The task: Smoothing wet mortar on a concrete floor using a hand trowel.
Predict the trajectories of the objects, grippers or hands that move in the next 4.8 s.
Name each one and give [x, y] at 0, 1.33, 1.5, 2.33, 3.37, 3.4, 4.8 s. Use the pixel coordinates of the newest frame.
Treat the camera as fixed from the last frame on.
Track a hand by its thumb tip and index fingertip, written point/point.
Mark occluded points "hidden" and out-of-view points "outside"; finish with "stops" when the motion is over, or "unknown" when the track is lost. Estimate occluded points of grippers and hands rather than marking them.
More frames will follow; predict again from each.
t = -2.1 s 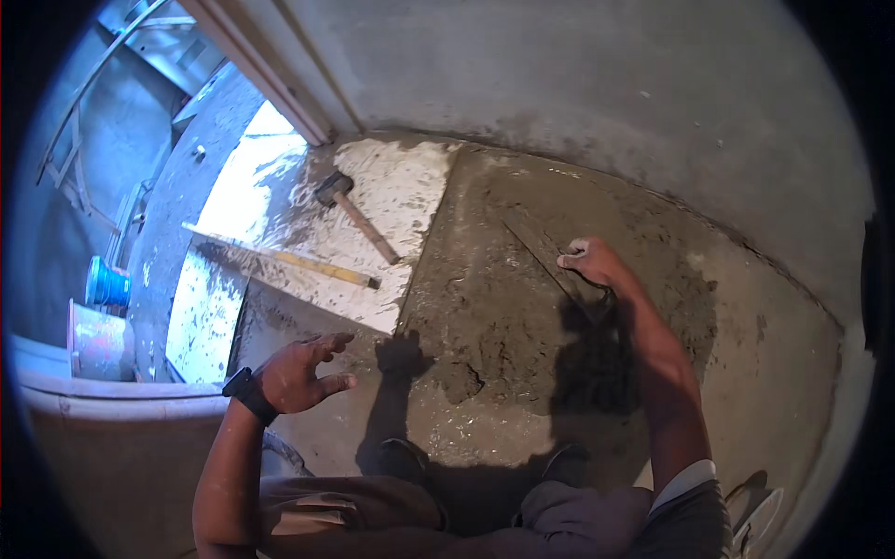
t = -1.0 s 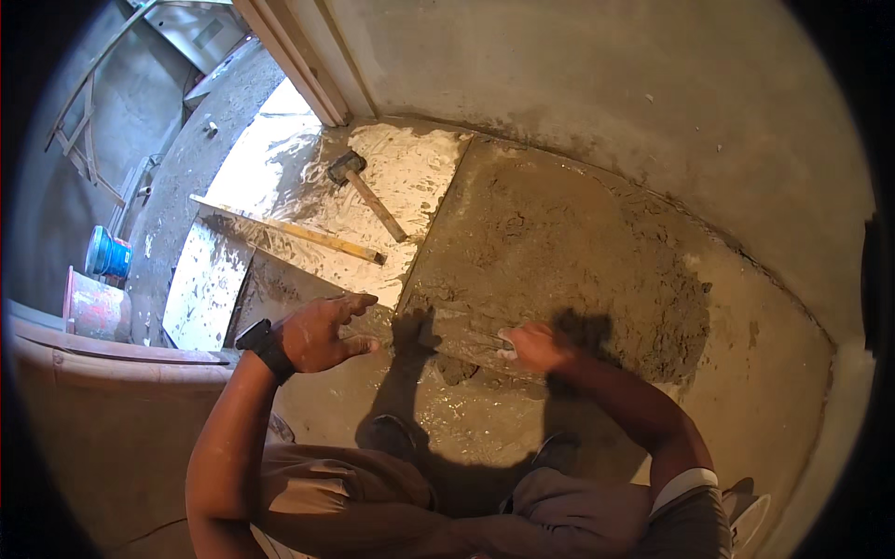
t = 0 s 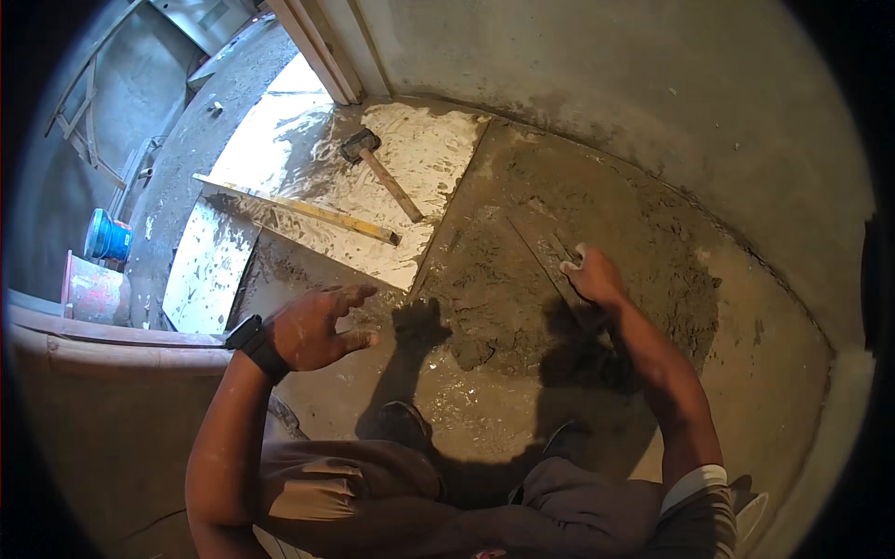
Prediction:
flat rectangular hand trowel: [561, 263] [500, 165] [499, 165] [494, 175] [572, 197] [576, 199] [527, 271]
left hand: [376, 340]/[372, 289] [450, 314]/[449, 284] [451, 311]/[450, 287] [469, 307]/[477, 270] [460, 317]/[471, 275] [458, 319]/[469, 278] [383, 282]/[385, 241]
right hand: [566, 264]/[578, 257] [490, 151]/[495, 148] [492, 151]/[494, 150] [482, 165]/[482, 166] [556, 192]/[555, 192] [564, 196]/[562, 196] [536, 268]/[537, 269]

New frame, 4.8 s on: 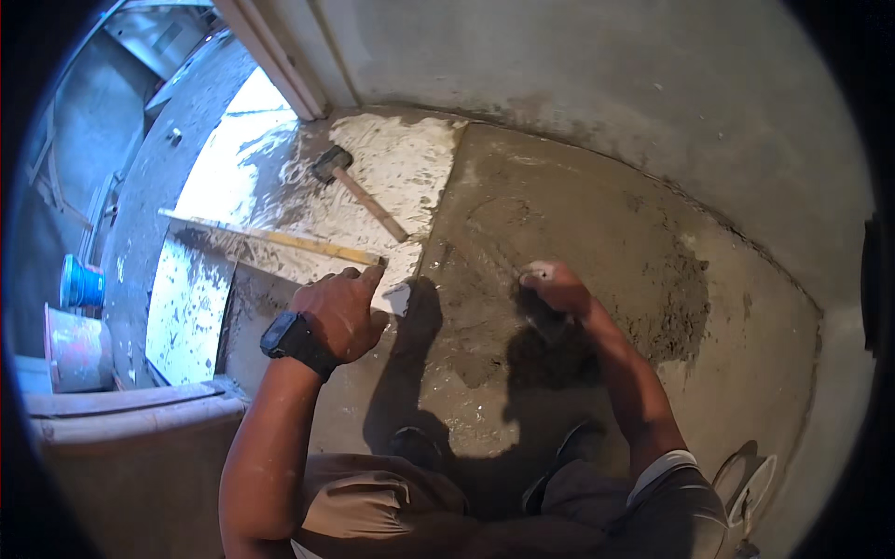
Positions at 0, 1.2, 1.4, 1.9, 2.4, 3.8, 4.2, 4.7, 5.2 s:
flat rectangular hand trowel: [520, 279] [554, 193] [604, 219] [548, 294] [496, 326] [476, 176] [462, 262] [475, 300] [449, 275]
left hand: [383, 319]/[378, 273] [420, 338]/[416, 291] [422, 344]/[423, 293] [385, 303]/[388, 259] [359, 316]/[357, 274] [421, 328]/[425, 286] [402, 315]/[405, 283] [351, 299]/[345, 280] [374, 306]/[370, 271]
right hand: [530, 276]/[530, 276] [556, 200]/[568, 192] [599, 217]/[612, 213] [558, 278]/[561, 271] [510, 342]/[512, 320] [463, 161]/[480, 157] [423, 275]/[427, 265] [439, 310]/[441, 305] [423, 290]/[425, 282]

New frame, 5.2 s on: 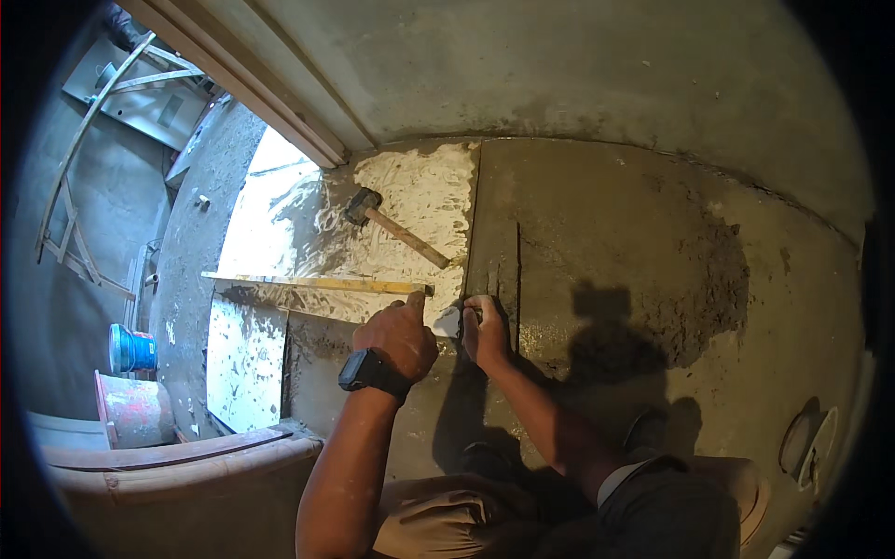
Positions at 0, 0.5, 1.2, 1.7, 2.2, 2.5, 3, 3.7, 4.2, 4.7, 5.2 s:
flat rectangular hand trowel: [492, 291] [493, 279] [532, 256] [513, 202] [652, 231] [654, 226] [575, 235] [569, 343] [552, 224] [560, 161] [557, 222]
left hand: [426, 332]/[417, 300] [435, 335]/[426, 304] [457, 335]/[448, 298] [459, 337]/[453, 298] [484, 332]/[478, 296] [491, 332]/[484, 296] [469, 336]/[460, 302] [473, 341]/[464, 307] [464, 357]/[454, 324] [446, 423]/[429, 377] [403, 411]/[383, 375]
right hand: [470, 309]/[471, 301] [467, 296]/[466, 291] [510, 263]/[510, 265] [493, 209]/[496, 207] [645, 224]/[646, 222] [658, 219]/[661, 224] [576, 228]/[578, 230] [584, 348]/[577, 327] [564, 234]/[563, 215] [562, 165]/[565, 150] [557, 222]/[560, 211]

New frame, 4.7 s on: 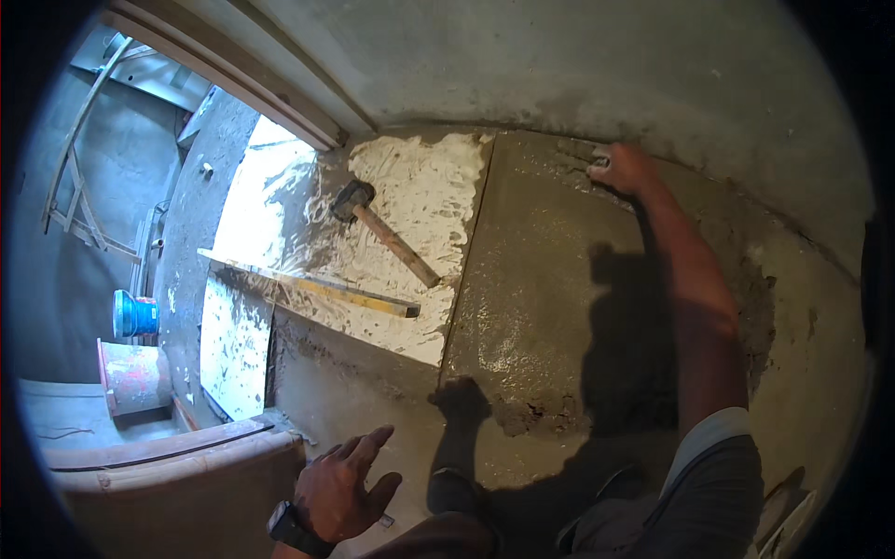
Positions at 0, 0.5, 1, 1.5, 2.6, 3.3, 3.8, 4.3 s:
flat rectangular hand trowel: [589, 169] [574, 244] [596, 347] [700, 395] [526, 442] [544, 429] [530, 425] [540, 421]
left hand: [398, 481]/[387, 430] [363, 451]/[349, 409] [414, 378]/[406, 331] [416, 389]/[414, 342] [337, 389]/[323, 352] [346, 406]/[334, 364] [349, 407]/[340, 368] [351, 402]/[344, 362]
right hand: [591, 175]/[597, 155] [574, 247]/[580, 230] [608, 350]/[618, 325] [700, 410]/[710, 401] [535, 451]/[543, 432] [550, 443]/[559, 424] [546, 440]/[560, 421] [549, 434]/[559, 418]

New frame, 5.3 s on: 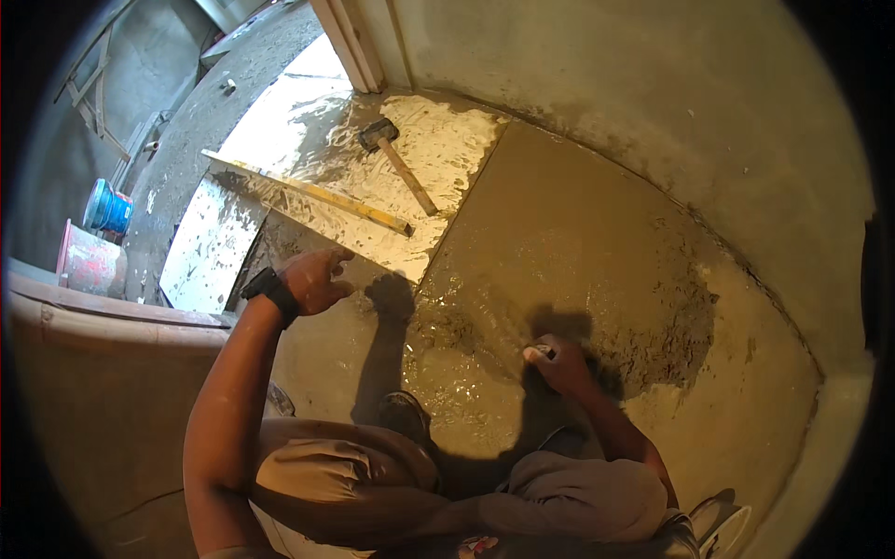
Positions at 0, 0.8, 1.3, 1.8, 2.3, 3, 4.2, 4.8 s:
flat rectangular hand trowel: [523, 345] [476, 352] [476, 369] [475, 360] [469, 380] [493, 333] [516, 269] [557, 206]
left hand: [348, 290]/[347, 255] [352, 298]/[352, 263] [359, 296]/[360, 260] [358, 298]/[358, 264] [360, 300]/[360, 265] [343, 296]/[345, 262] [331, 325]/[330, 292] [334, 360]/[330, 323]
right hand: [525, 357]/[533, 348] [493, 361]/[503, 348] [482, 378]/[489, 374] [489, 360]/[492, 363] [478, 380]/[487, 373] [509, 353]/[522, 333] [530, 276]/[535, 257] [554, 205]/[559, 193]

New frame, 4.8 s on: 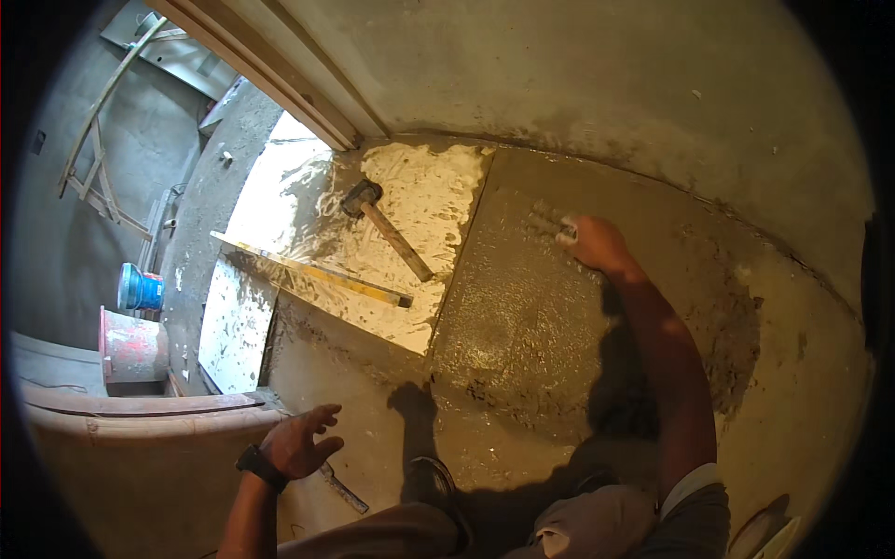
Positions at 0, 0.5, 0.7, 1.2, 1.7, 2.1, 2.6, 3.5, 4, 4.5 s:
flat rectangular hand trowel: [562, 238] [522, 293] [563, 232] [548, 189] [561, 191] [620, 217] [634, 292] [751, 415] [711, 418] [743, 309]
left hand: [338, 447]/[333, 411] [321, 469]/[313, 443] [328, 460]/[320, 432] [321, 468]/[309, 442] [324, 478]/[317, 452] [329, 475]/[323, 449] [331, 466]/[329, 438] [345, 423]/[352, 391] [349, 400]/[348, 367] [347, 423]/[341, 391]
right hand: [557, 238]/[563, 220] [539, 304]/[543, 286] [561, 243]/[567, 225] [553, 189]/[558, 175] [567, 195]/[572, 177] [628, 220]/[633, 209] [638, 315]/[649, 297] [750, 420]/[754, 423] [716, 411]/[720, 411] [740, 318]/[749, 317]

